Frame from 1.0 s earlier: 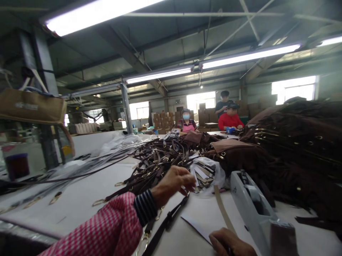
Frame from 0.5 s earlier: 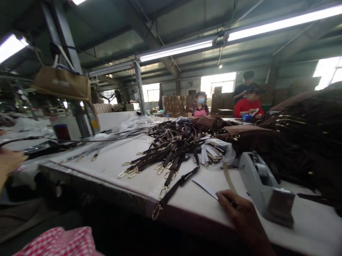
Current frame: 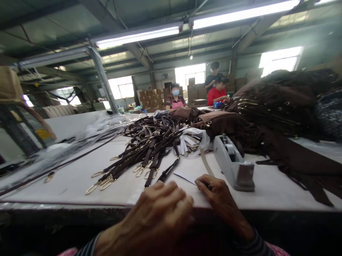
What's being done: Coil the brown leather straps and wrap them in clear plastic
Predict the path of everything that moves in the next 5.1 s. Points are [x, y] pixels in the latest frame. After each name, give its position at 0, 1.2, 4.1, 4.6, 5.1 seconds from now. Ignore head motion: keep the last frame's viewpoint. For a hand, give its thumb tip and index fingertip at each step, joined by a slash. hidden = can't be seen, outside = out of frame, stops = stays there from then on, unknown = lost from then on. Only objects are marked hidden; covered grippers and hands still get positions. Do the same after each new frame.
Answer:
plastic-sleeved brown strap with gold clasps: [59, 156] [59, 156] hidden [119, 102] [118, 114]
bunch of plastic-sleeved brown straps: [75, 147] [75, 147] hidden [137, 114] [131, 118]
white and tan paper strip: [185, 178] [145, 164] stops
bare brown leather strap with gold clasp: [168, 171] [149, 178] hidden hidden hidden
left hand: [190, 230]/[198, 227] [150, 159]/[149, 161] unknown
right hand: [198, 180]/[196, 187] [174, 176]/[173, 179] unknown

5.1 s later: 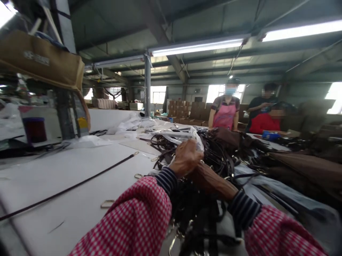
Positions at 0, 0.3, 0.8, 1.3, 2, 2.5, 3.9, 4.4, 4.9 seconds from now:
plastic-sleeved brown strap with gold clasps: [192, 142] outside outside outside hidden hidden hidden hidden hidden
bunch of plastic-sleeved brown straps: [182, 137] [204, 169] [219, 191] [226, 222] hidden hidden hidden hidden hidden
left hand: [199, 155]/[198, 151] [231, 185]/[223, 184] [230, 206]/[222, 184] [233, 191]/[232, 192] unknown
right hand: [182, 170]/[182, 166] [228, 193]/[219, 200] [236, 199]/[237, 211] outside unknown

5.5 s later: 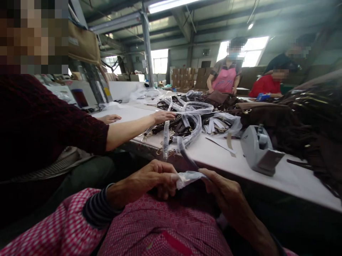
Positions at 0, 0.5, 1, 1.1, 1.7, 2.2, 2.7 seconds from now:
plastic-sleeved brown strap with gold clasps: [190, 178] [190, 182] [194, 182] [195, 181] [193, 194] [192, 190] [193, 199]
left hand: [181, 176]/[176, 186] [180, 190]/[185, 177] [188, 178]/[189, 183] [188, 177]/[188, 182] [185, 201]/[185, 203] [172, 180]/[170, 184] [194, 203]/[194, 213]
right hand: [206, 180]/[197, 171] [202, 182]/[206, 200] [204, 186]/[210, 205] [204, 187]/[209, 205] [206, 192]/[202, 201] [209, 194]/[200, 191] [203, 191]/[192, 183]

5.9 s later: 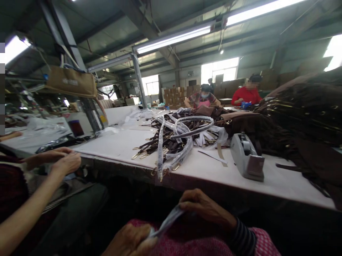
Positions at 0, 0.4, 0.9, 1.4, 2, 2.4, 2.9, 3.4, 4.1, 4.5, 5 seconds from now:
plastic-sleeved brown strap with gold clasps: [167, 222] [162, 197] [160, 167] [164, 210] [172, 171] [172, 172] [182, 199] [199, 187] [204, 162] [203, 160] [198, 162]
right hand: [182, 207]/[182, 213] [164, 192]/[159, 180] [171, 213]/[165, 221] [175, 182]/[173, 180] [171, 200]/[165, 203] [182, 197]/[174, 214] [198, 193]/[198, 194] [210, 181]/[211, 191] [214, 170]/[206, 166] [208, 170]/[208, 173] [204, 166]/[199, 162]

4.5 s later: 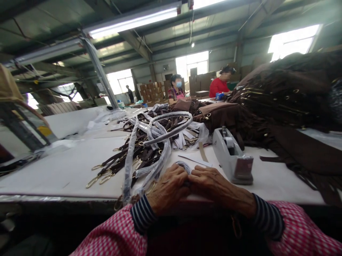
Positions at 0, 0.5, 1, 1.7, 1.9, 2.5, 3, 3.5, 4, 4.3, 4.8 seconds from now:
plastic-sleeved brown strap with gold clasps: [183, 171] [178, 174] [177, 170] [172, 183] [167, 191] [146, 230] [150, 205] [162, 195] [164, 188] [171, 175] [181, 169]
white and tan paper strip: [194, 161] [194, 161] [194, 161] [194, 161] [194, 161] [185, 155] [169, 194] [174, 208] [188, 209] [191, 197] [190, 183]
left hand: [192, 189]/[189, 186] [178, 188]/[179, 182] [178, 178]/[175, 181] [172, 187]/[170, 194] unknown
right hand: [191, 184]/[191, 188] [186, 176]/[180, 172] [182, 172]/[179, 168] [189, 156]/[191, 158] [192, 159]/[193, 161] [190, 158]/[191, 158] [179, 189]/[190, 197] [166, 198]/[174, 206] [183, 196]/[175, 183] [193, 184]/[179, 182] [195, 178]/[188, 182]

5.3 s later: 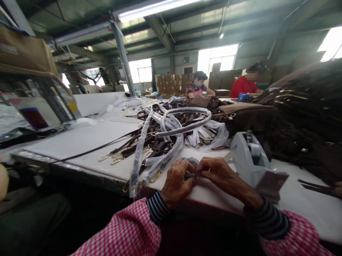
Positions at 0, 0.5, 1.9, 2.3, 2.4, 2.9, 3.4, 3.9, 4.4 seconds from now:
white and tan paper strip: [198, 169] [194, 166] hidden hidden hidden [194, 181] [194, 181] [194, 181] [193, 171]
left hand: [194, 178]/[193, 173] [194, 177]/[191, 169] [197, 175]/[199, 176] [196, 174]/[197, 177] [196, 174]/[195, 178] [194, 176]/[195, 177] [192, 175]/[195, 177] [194, 175]/[196, 176] [197, 180]/[201, 173]

